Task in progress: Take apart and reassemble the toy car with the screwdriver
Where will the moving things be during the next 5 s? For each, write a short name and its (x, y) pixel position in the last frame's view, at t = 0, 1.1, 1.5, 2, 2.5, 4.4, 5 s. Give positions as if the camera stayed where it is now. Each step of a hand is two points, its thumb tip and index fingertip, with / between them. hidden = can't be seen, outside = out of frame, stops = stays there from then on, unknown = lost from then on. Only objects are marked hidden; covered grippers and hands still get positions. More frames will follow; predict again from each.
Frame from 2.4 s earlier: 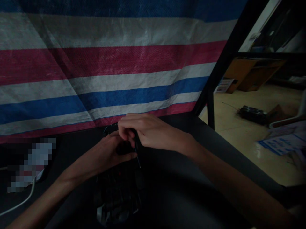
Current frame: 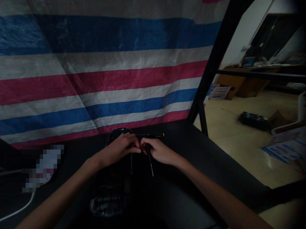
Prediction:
black-handled screwdriver: (150, 156) (135, 138) (95, 146) (96, 149) (97, 148) (94, 153) (98, 151)
blue toy car body shell: (113, 177) (119, 176) (119, 179) stops
left hand: (143, 151)/(140, 152) (105, 153)/(101, 136) (105, 156)/(102, 137) (105, 157)/(103, 137) (105, 156)/(104, 139) stops
right hand: (151, 152)/(142, 152) (134, 129)/(137, 132) (88, 149)/(91, 149) (87, 150)/(92, 149) (89, 151)/(91, 150) (83, 156)/(87, 154) (90, 154)/(88, 151)

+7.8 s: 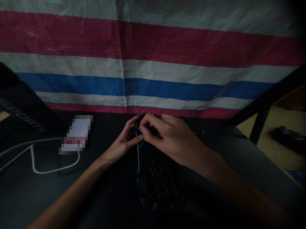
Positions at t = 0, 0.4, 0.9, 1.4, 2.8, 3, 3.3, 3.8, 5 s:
black-handled screwdriver: (152, 132) (151, 135) (150, 135) (150, 134) (154, 138) (153, 138) (155, 135) (147, 138) (153, 139)
right hand: (144, 131)/(140, 128) (144, 138)/(137, 132) (142, 135)/(141, 135) (143, 134)/(138, 133) (156, 137)/(150, 149) (158, 138)/(149, 151) (159, 134)/(148, 144) (147, 141)/(133, 137) (154, 147)/(138, 142)

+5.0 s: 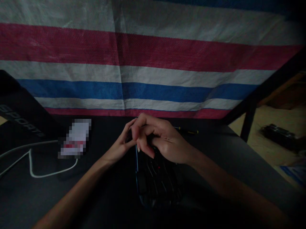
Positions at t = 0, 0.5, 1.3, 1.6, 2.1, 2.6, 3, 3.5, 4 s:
black-handled screwdriver: (150, 139) (137, 128) (142, 129) (140, 131) (142, 128) (142, 131) (141, 133) (144, 134) (170, 124)
right hand: (151, 146)/(136, 141) (130, 128)/(124, 132) (144, 136)/(120, 132) (145, 134)/(124, 130) (136, 133)/(127, 126) (147, 140)/(123, 133) (144, 139)/(131, 124) (132, 115)/(128, 121) (163, 105)/(157, 114)

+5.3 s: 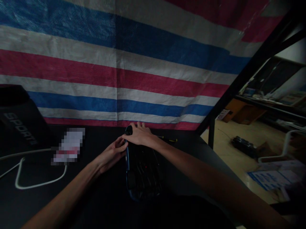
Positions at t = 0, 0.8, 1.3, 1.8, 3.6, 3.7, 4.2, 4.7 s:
black toy car chassis: (143, 162) (144, 167) (167, 148) (173, 156) (169, 159) stops
right hand: (120, 136)/(131, 124) (129, 154)/(131, 132) (166, 135)/(164, 141) (175, 145)/(171, 146) (175, 148)/(171, 147) stops

